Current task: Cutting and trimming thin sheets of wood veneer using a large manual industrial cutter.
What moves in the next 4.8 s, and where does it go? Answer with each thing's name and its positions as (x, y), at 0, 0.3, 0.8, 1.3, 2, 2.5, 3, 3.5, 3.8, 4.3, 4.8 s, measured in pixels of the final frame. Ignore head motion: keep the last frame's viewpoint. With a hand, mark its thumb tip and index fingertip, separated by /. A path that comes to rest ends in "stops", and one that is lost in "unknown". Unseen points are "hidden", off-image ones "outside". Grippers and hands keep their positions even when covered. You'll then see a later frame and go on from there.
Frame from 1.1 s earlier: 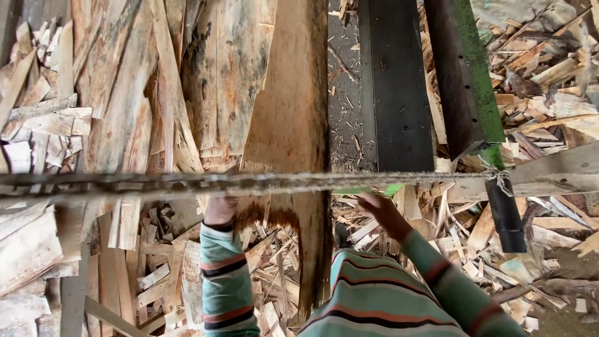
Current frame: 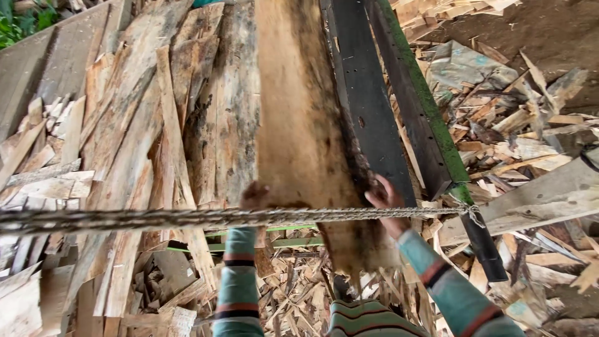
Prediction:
long tan wood veneer sheet: (304, 117) (338, 148) (344, 134) (351, 124) (351, 110) (349, 111) (347, 112) (342, 124) (342, 135) (344, 135) (353, 122)
green cutter blade arm with black handle: (421, 112) (421, 112) (400, 109) (398, 106) (388, 104) (387, 117) (391, 121) (412, 124) (402, 123) stops
left hand: (242, 195)/(250, 189) (286, 201)/(297, 200) (324, 207)/(334, 206) (345, 205)/(343, 192) (342, 179)/(333, 168) (339, 174)/(333, 162) (341, 175)/(336, 166) (330, 201)/(334, 198) (326, 221)/(328, 221) (341, 214)/(341, 206) (330, 219)/(339, 214)
right hand: (368, 192)/(373, 177) (416, 252)/(427, 231) (452, 216)/(446, 210) (441, 231)/(445, 213) (434, 228)/(445, 199) (430, 235)/(438, 207) (421, 247)/(431, 230) (454, 223)/(448, 226) (394, 262)/(395, 259) (377, 249)/(378, 230) (359, 256)/(363, 232)

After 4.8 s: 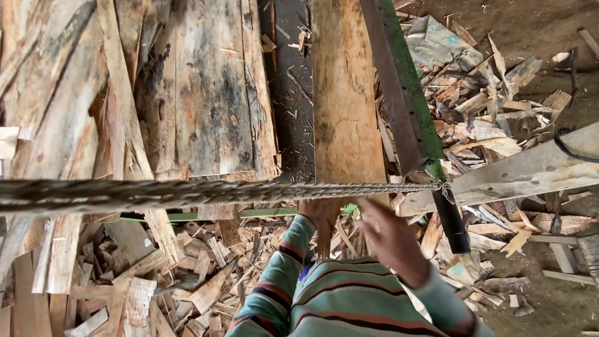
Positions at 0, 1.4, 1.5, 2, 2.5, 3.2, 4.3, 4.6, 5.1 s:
long tan wood veneer sheet: (345, 94) (334, 89) (337, 94) (329, 87) (350, 101) (340, 117) (221, 148) (219, 146) (214, 152)
green cutter blade arm with black handle: (408, 94) (381, 103) (380, 110) (391, 99) (410, 85) (410, 85) (398, 102) (404, 99) (385, 107)
left hand: (316, 191)/(325, 188) (324, 171)/(315, 158) (324, 171)/(315, 157) (307, 173)/(307, 164) (336, 191)/(336, 190) (337, 149)/(339, 147) (301, 156)/(292, 166) (300, 155)/(294, 166) (298, 161)/(300, 164)
right hand: (358, 222)/(361, 199) (396, 220)/(408, 208) (395, 229)/(406, 218) (418, 217)/(419, 208) (367, 235)/(359, 228) (386, 262)/(391, 243) (418, 219)/(436, 201) (435, 218)/(442, 196) (397, 234)/(420, 210)

